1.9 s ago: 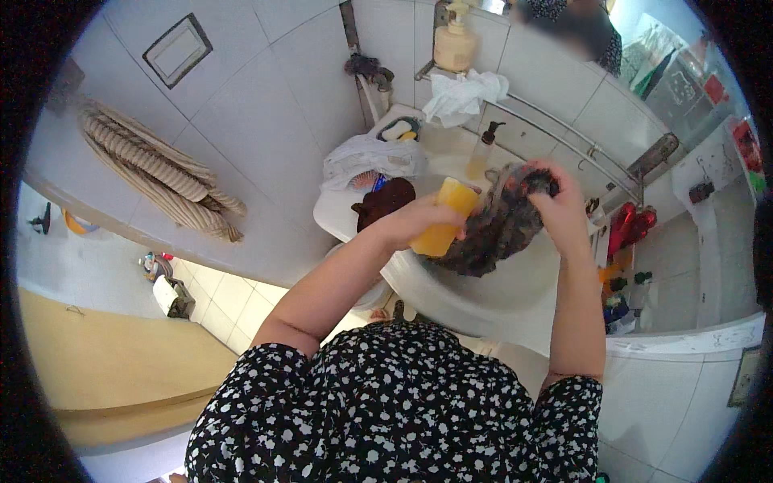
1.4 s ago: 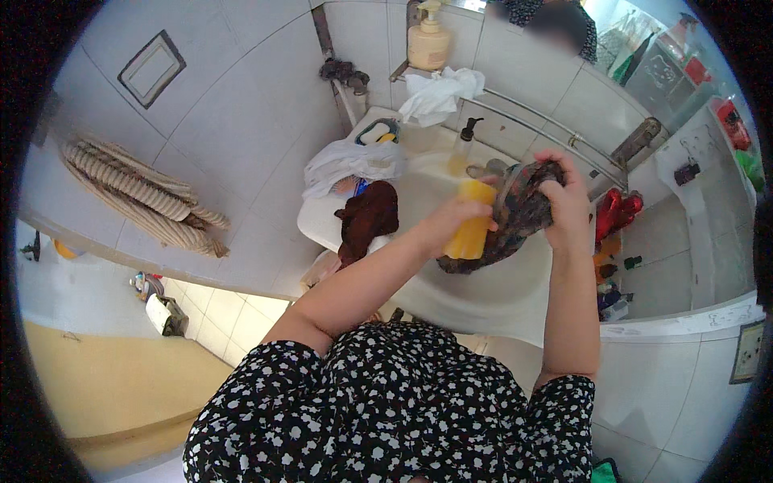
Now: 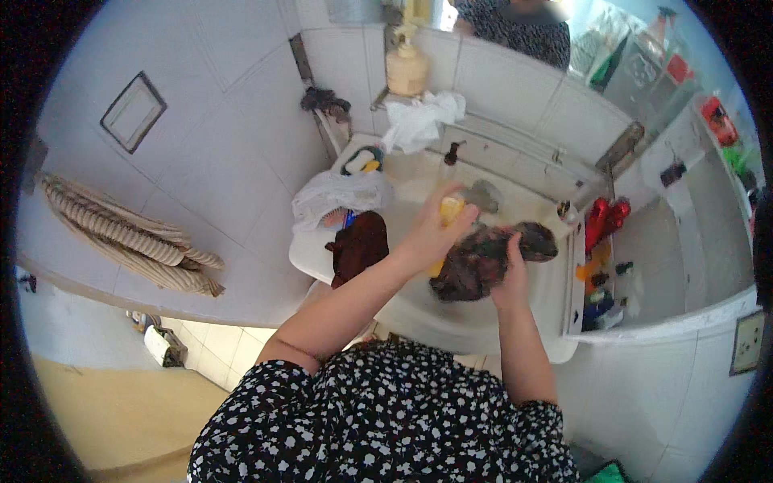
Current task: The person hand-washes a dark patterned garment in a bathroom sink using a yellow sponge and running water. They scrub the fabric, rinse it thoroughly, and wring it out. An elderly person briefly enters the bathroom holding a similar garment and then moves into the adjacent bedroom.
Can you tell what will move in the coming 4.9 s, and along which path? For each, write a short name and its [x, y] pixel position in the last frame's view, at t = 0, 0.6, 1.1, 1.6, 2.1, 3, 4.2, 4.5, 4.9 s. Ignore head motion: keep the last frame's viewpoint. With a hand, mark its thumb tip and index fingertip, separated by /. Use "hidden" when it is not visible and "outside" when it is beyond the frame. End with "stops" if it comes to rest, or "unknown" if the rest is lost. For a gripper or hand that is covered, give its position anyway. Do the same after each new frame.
yellow soap bar: [448, 223] [498, 271] [504, 284] [547, 271] [557, 272] stops
dark patterned garment: [483, 260] [513, 268] [518, 292] [517, 337] [534, 297] [476, 276] [452, 273] stops
white wipe cloth: [420, 120] [420, 120] [420, 120] [420, 120] [420, 120] [420, 120] [418, 108] [423, 173] [387, 203]
left hand: [480, 225]/[471, 195] [506, 276]/[494, 230] [514, 250]/[514, 259] [553, 254]/[550, 259] [502, 303]/[506, 298] [485, 243]/[486, 250] [405, 88]/[403, 78] [403, 127]/[422, 114] [369, 170]/[393, 160]
right hand: [515, 237]/[497, 223] [525, 258]/[517, 239] [550, 281]/[546, 267] [558, 334]/[553, 320] [590, 273]/[581, 252] [494, 253]/[501, 238] [470, 256]/[468, 242] [466, 228]/[457, 214] [501, 234]/[493, 228]

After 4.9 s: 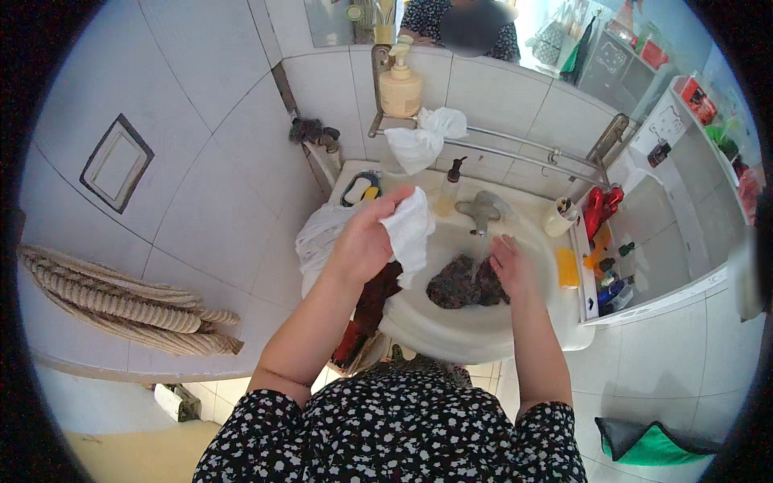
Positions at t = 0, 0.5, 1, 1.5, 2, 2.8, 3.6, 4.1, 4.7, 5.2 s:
white wipe cloth: [409, 232] [426, 227] [448, 248] [509, 288] [515, 288] [521, 286] [552, 293] [552, 323] [581, 373] [586, 457]
left hand: [390, 202]/[409, 188] [373, 204]/[403, 180] [424, 221]/[452, 211] [500, 248]/[512, 252] [466, 255]/[465, 253] [513, 246]/[523, 233] [543, 288]/[552, 272] [537, 312]/[541, 302] [589, 358]/[600, 361] [582, 444]/[589, 444]
right hand: [510, 241]/[501, 236] [465, 254]/[462, 253] [463, 268]/[462, 256] [532, 296]/[533, 287] [546, 284]/[548, 277] [561, 280]/[561, 274] [574, 302]/[579, 297] [573, 335]/[582, 330] [587, 403]/[599, 401] [571, 480]/[579, 482]

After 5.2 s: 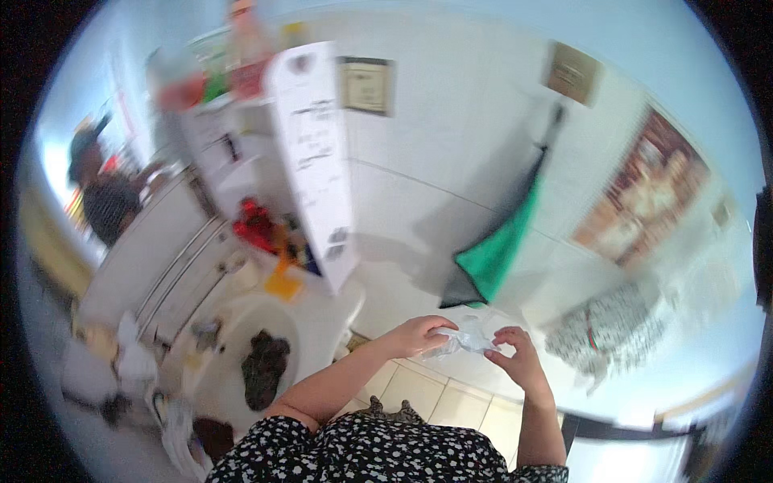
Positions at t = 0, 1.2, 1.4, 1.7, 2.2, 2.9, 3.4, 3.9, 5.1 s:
white wipe cloth: [467, 337] [647, 433] [641, 427] [656, 442] [682, 455] hidden hidden hidden hidden
left hand: [447, 341]/[456, 329] [662, 427]/[661, 423] [651, 426]/[650, 422] [662, 439]/[661, 437] [688, 448]/[688, 447] unknown
right hand: [489, 356]/[498, 346] [650, 467]/[652, 466] [629, 482]/[629, 482] outside unknown

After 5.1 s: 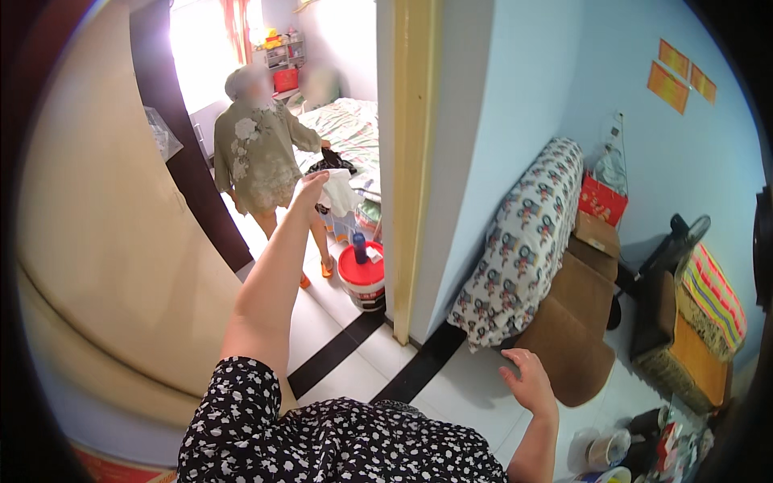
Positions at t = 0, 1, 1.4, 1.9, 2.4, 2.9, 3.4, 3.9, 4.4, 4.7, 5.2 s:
white wipe cloth: [338, 191] [298, 140] [267, 164] [280, 169] [267, 173] [274, 172] [286, 164] [293, 163] [269, 163] [269, 163] hidden
left hand: [328, 174]/[331, 171] [299, 135]/[297, 139] [285, 160]/[281, 163] [313, 183]/[313, 181] [264, 177]/[271, 178] [274, 184]/[277, 185] [267, 208]/[265, 208] [266, 217]/[265, 217] [278, 227]/[277, 227] [288, 252]/[290, 253] [331, 463]/[333, 456]
right hand: [504, 372]/[507, 354] [479, 192]/[477, 179] [379, 188]/[368, 177] [305, 174]/[299, 176] [271, 180]/[269, 187] [278, 175]/[278, 180] [296, 166]/[295, 166] [302, 163]/[299, 161] [304, 169]/[304, 167] [301, 198]/[300, 199] [312, 431]/[309, 437]

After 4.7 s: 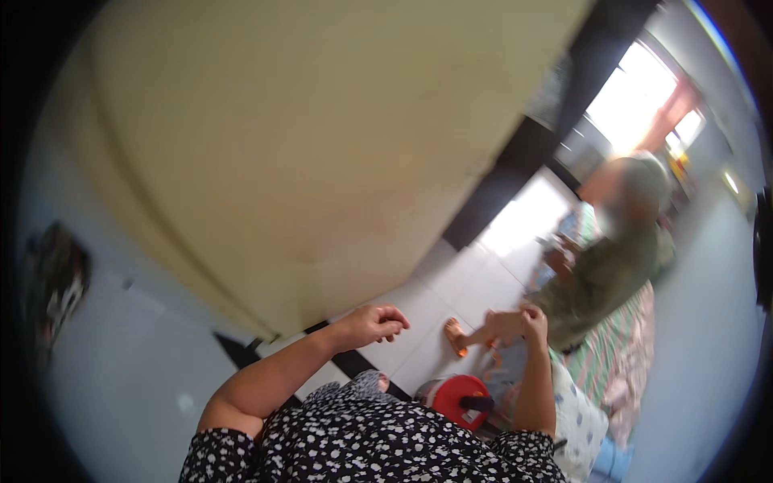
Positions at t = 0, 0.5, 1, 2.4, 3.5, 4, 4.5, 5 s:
left hand: [400, 326]/[403, 327] [134, 349]/[143, 353] [86, 310]/[88, 309] [81, 128]/[85, 128] [106, 89]/[107, 90] [114, 89]/[114, 89] [124, 86]/[124, 85] [129, 94]/[129, 94]
right hand: [521, 313]/[520, 311] [179, 339]/[179, 333] [108, 249]/[108, 247] [91, 119]/[92, 118] [107, 86]/[106, 91] [114, 84]/[113, 88] [131, 76]/[131, 78] [134, 76]/[134, 78]

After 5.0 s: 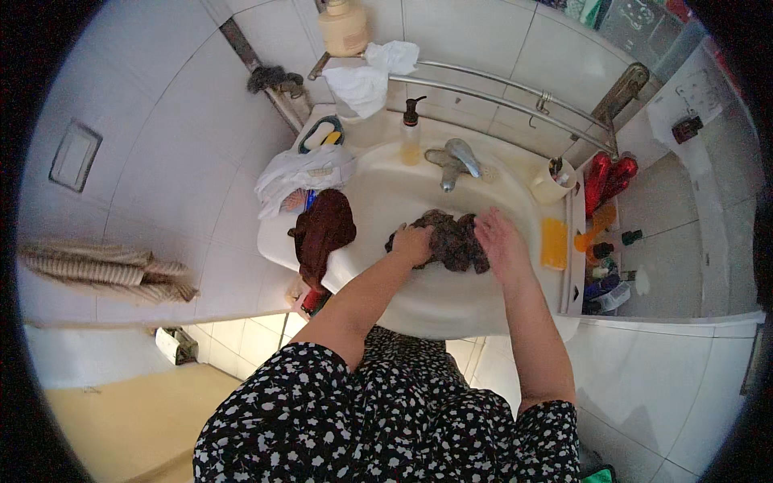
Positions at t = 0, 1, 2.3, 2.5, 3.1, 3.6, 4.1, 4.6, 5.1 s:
dark patterned garment: [447, 240] [423, 213] [431, 249] [439, 247] [447, 239] [430, 244] [373, 218] [381, 210] [422, 214]
left hand: [430, 249]/[430, 226] [395, 179]/[408, 168] [429, 229]/[434, 216] [435, 228]/[435, 214] [429, 230]/[428, 217] [428, 269]/[429, 259] [366, 204]/[378, 204] [369, 195]/[382, 191] [385, 169]/[389, 176]
right hand: [499, 215]/[490, 210] [461, 204]/[445, 193] [441, 237]/[450, 227] [444, 232]/[451, 223] [466, 260]/[473, 238] [467, 214]/[468, 186] [457, 215]/[458, 207] [420, 224]/[421, 210] [498, 237]/[491, 235]

